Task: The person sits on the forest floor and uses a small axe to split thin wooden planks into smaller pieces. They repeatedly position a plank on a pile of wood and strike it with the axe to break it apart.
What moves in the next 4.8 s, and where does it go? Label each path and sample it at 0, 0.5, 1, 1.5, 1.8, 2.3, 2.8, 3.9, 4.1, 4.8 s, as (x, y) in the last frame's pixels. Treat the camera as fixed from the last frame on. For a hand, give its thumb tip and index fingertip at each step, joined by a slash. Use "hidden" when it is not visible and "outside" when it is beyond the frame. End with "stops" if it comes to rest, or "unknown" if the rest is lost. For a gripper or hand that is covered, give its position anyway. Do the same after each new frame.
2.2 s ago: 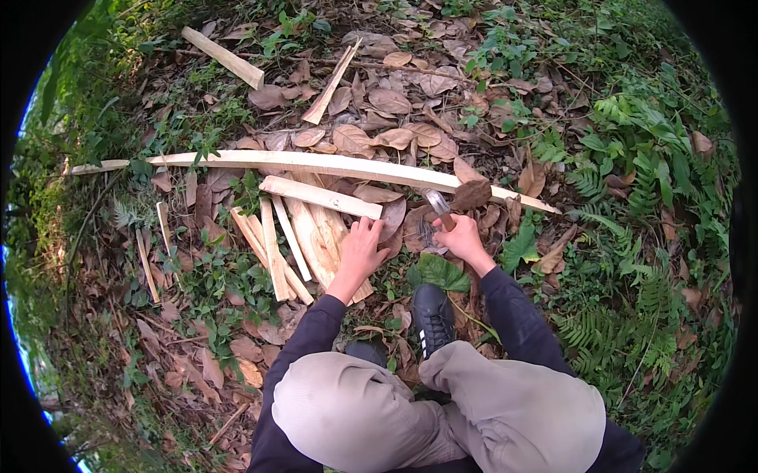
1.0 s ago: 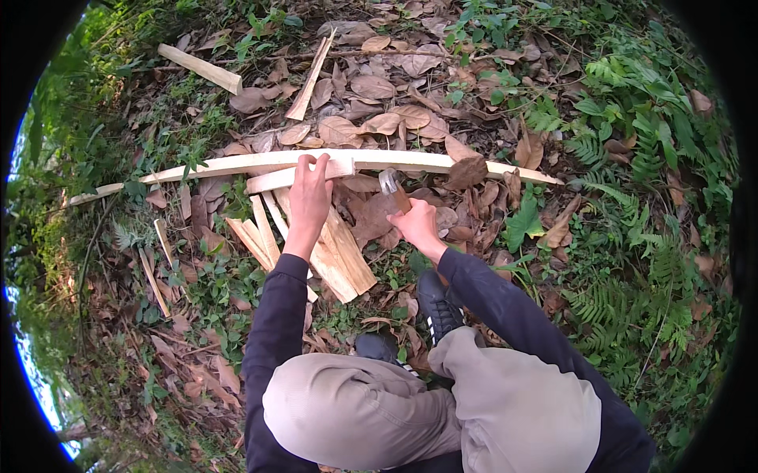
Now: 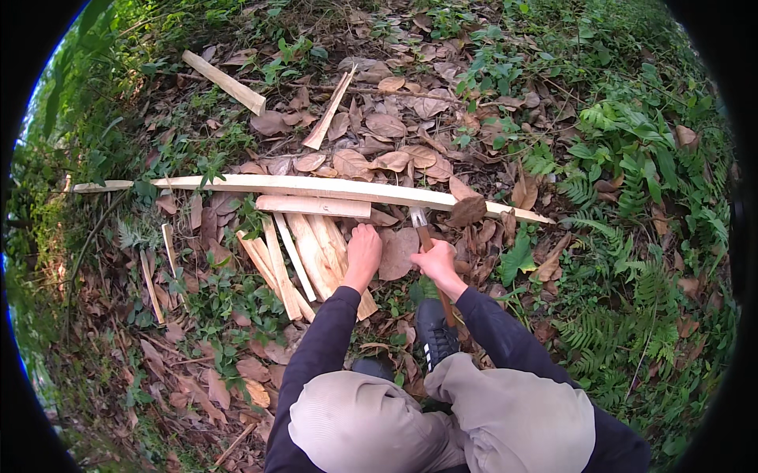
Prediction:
claw hammer with wooden handle: (428, 245) (427, 238) (483, 238) (652, 254) (588, 379) (538, 365) hidden (384, 279) (363, 278) (351, 262)
short pale wooden slat: (261, 263) (261, 263) (261, 263) (261, 263) (261, 263) (261, 263) (261, 263) (265, 272) (258, 290) (283, 320)
short pale wooden slat: (281, 267) (281, 267) (281, 267) (281, 267) (281, 267) (281, 267) (281, 267) (281, 267) (281, 267) (317, 267)
left hand: (374, 236)/(371, 233) (341, 259)/(332, 252) (364, 289)/(368, 289) (353, 259)/(358, 266) (340, 261)/(349, 266) (320, 297)/(328, 298) (287, 282)/(288, 276) (247, 253)/(248, 262) (232, 272)/(242, 279) (276, 296)/(279, 309)
right hand: (412, 255)/(422, 255) (401, 251)/(417, 249) (464, 247)/(475, 253) (624, 240)/(636, 270) (550, 377)/(564, 390) (525, 368)/(537, 370) unknown

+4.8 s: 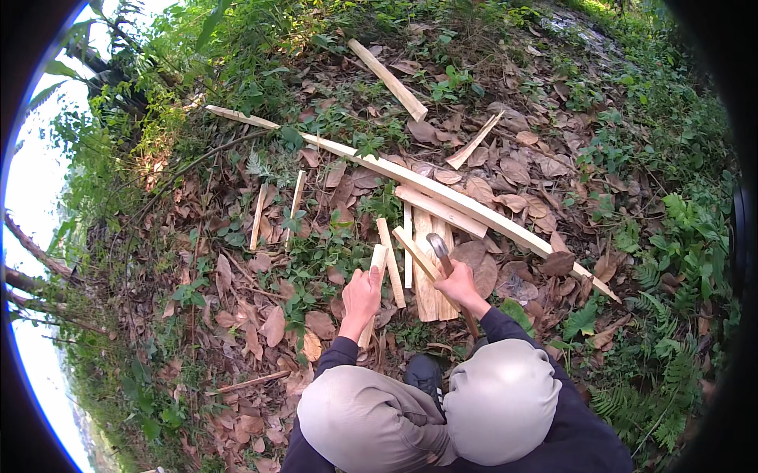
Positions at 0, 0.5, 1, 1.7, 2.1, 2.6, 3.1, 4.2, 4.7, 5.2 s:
claw hammer with wooden handle: (449, 270) (460, 296) (451, 299) (488, 280) (447, 281) (462, 273) (463, 294) (461, 262) (485, 259) (404, 249)
short pale wooden slat: (372, 292) (382, 283) (379, 287) (419, 253) (382, 310) (404, 318) (430, 319) (427, 319) (403, 300) (348, 295)
short pale wooden slat: (423, 260) (449, 293) (446, 292) (474, 277) (433, 268) (433, 267) (432, 271) (445, 270) (493, 293) (463, 271)
left hand: (378, 269)/(371, 283) (416, 278)/(390, 274) (409, 284)/(400, 270) (432, 245)/(411, 241) (397, 274)/(382, 274) (415, 279)/(400, 285) (434, 284)/(416, 290) (418, 282)/(404, 290) (403, 279)/(390, 269) (352, 290)/(334, 282)
right hand: (436, 283)/(445, 275) (454, 309)/(460, 299) (447, 312)/(446, 296) (471, 289)/(480, 280) (456, 287)/(454, 280) (458, 286)/(464, 275) (447, 300)/(450, 299) (449, 277)/(459, 266) (468, 275)/(479, 262) (407, 264)/(407, 248)

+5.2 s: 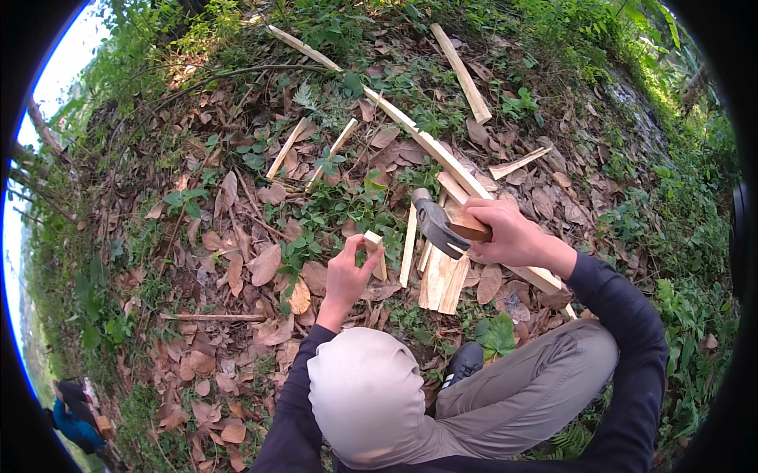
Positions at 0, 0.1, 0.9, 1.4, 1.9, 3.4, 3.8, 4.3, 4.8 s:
claw hammer with wooden handle: (467, 228) (447, 236) (414, 223) (415, 224) (415, 221) (400, 226) (398, 229) stops
short pale wooden slat: (521, 267) (511, 267) (437, 264) (440, 264) (438, 261) (431, 262) (434, 265) (428, 263) (428, 265)
left hand: (380, 252)/(364, 237) (386, 255)/(369, 241) (390, 256)/(376, 239) (393, 256)/(378, 239) (389, 254)/(374, 237) (340, 232)/(333, 218) (378, 245)/(366, 234) (370, 239)/(366, 231) (373, 241)/(364, 228)
right hand: (463, 244)/(470, 228) (446, 259)/(459, 240) (398, 242)/(415, 239) (399, 243)/(410, 238) (397, 241)/(413, 240) (387, 247)/(398, 248) (384, 251)/(395, 249) stops

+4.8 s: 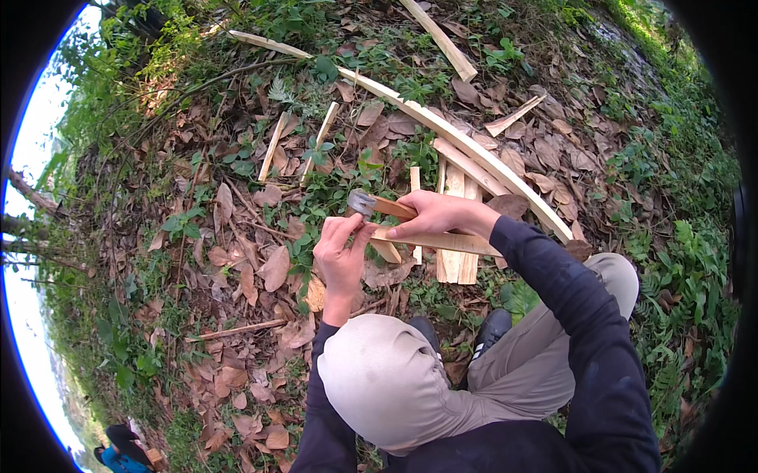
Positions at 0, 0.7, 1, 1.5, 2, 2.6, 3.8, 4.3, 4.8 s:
claw hammer with wooden handle: (397, 210) (395, 210) (396, 210) (397, 210) (396, 211) (400, 214) (434, 222) (414, 227) (419, 224)
short pale wooden slat: (437, 240) (436, 240) (437, 241) (440, 240) (440, 240) (445, 245) (425, 243) (417, 239) (423, 234)
left hand: (374, 226)/(362, 215) (373, 221)/(362, 219) (374, 224)/(363, 221) (379, 226)/(368, 225) (375, 223)/(365, 227) (379, 231)/(372, 233) (375, 231)/(371, 229) (381, 229)/(375, 226) (377, 224)/(373, 222)
right hand: (388, 236)/(401, 229) (387, 236)/(400, 228) (386, 237)/(401, 230) (389, 237)/(400, 229) (388, 238)/(400, 228) (389, 242)/(400, 232) (418, 234)/(436, 223) (408, 245)/(421, 226) (410, 244)/(411, 218)

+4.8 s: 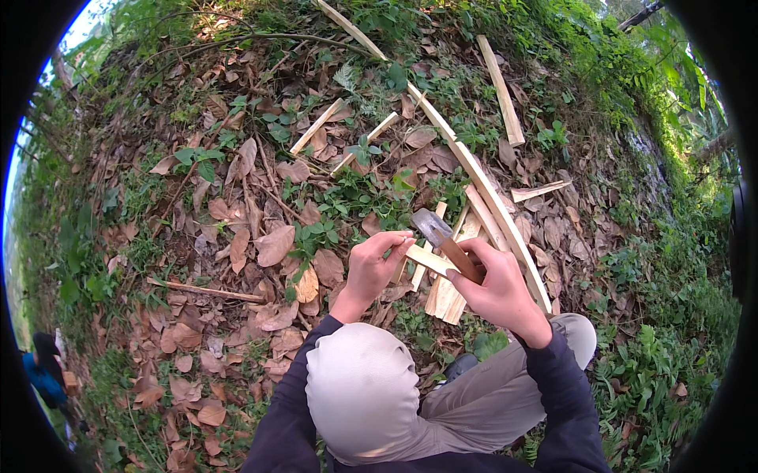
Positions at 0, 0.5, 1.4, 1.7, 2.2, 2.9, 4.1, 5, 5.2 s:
claw hammer with wooden handle: (462, 259) (483, 273) (461, 279) (468, 275) (469, 275) (470, 271) (464, 274) (488, 269) (470, 270)
short pale wooden slat: (445, 267) (458, 277) (461, 272) (456, 274) (456, 274) (454, 273) (450, 273) (467, 281) (461, 278)
right hand: (449, 273)/(456, 251) (471, 308)/(474, 309) (461, 306)/(473, 303) (469, 304)/(480, 306) (469, 309)/(480, 309) (475, 305)/(489, 304) (469, 310)/(482, 308) (479, 304)/(489, 305) (470, 303)/(480, 301)

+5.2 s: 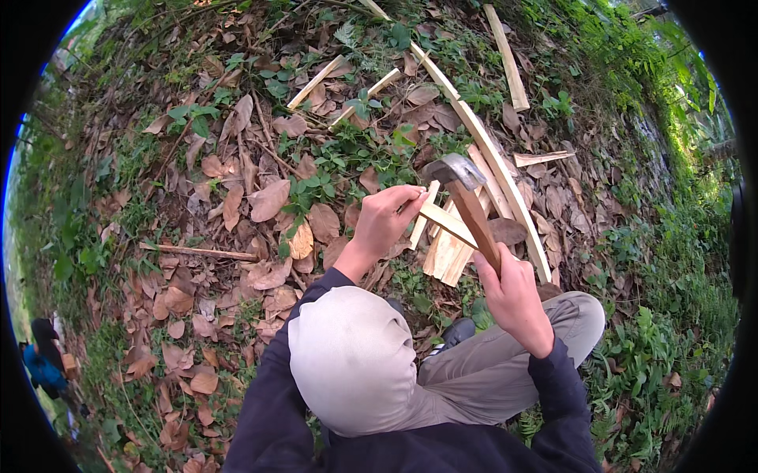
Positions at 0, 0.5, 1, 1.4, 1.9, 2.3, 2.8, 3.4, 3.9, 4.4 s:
claw hammer with wooden handle: (476, 222) (481, 227) (474, 234) (478, 229) (512, 218) (518, 217) (484, 231) (510, 221) (481, 189) (461, 200)
left hand: (423, 197)/(419, 193) (427, 199)/(422, 195) (419, 196)/(417, 189) (427, 199)/(422, 196) (428, 201)/(421, 199) (429, 201)/(425, 197) (429, 202)/(424, 197) (430, 201)/(426, 198) (425, 197)/(420, 191) (432, 217)/(419, 184)
right hand: (475, 256)/(486, 256) (480, 263)/(489, 263) (476, 269)/(485, 273) (480, 265)/(489, 266) (494, 259)/(501, 259) (500, 256)/(506, 260) (482, 266)/(492, 269) (494, 262)/(503, 263) (461, 231)/(485, 224) (461, 234)/(473, 227)

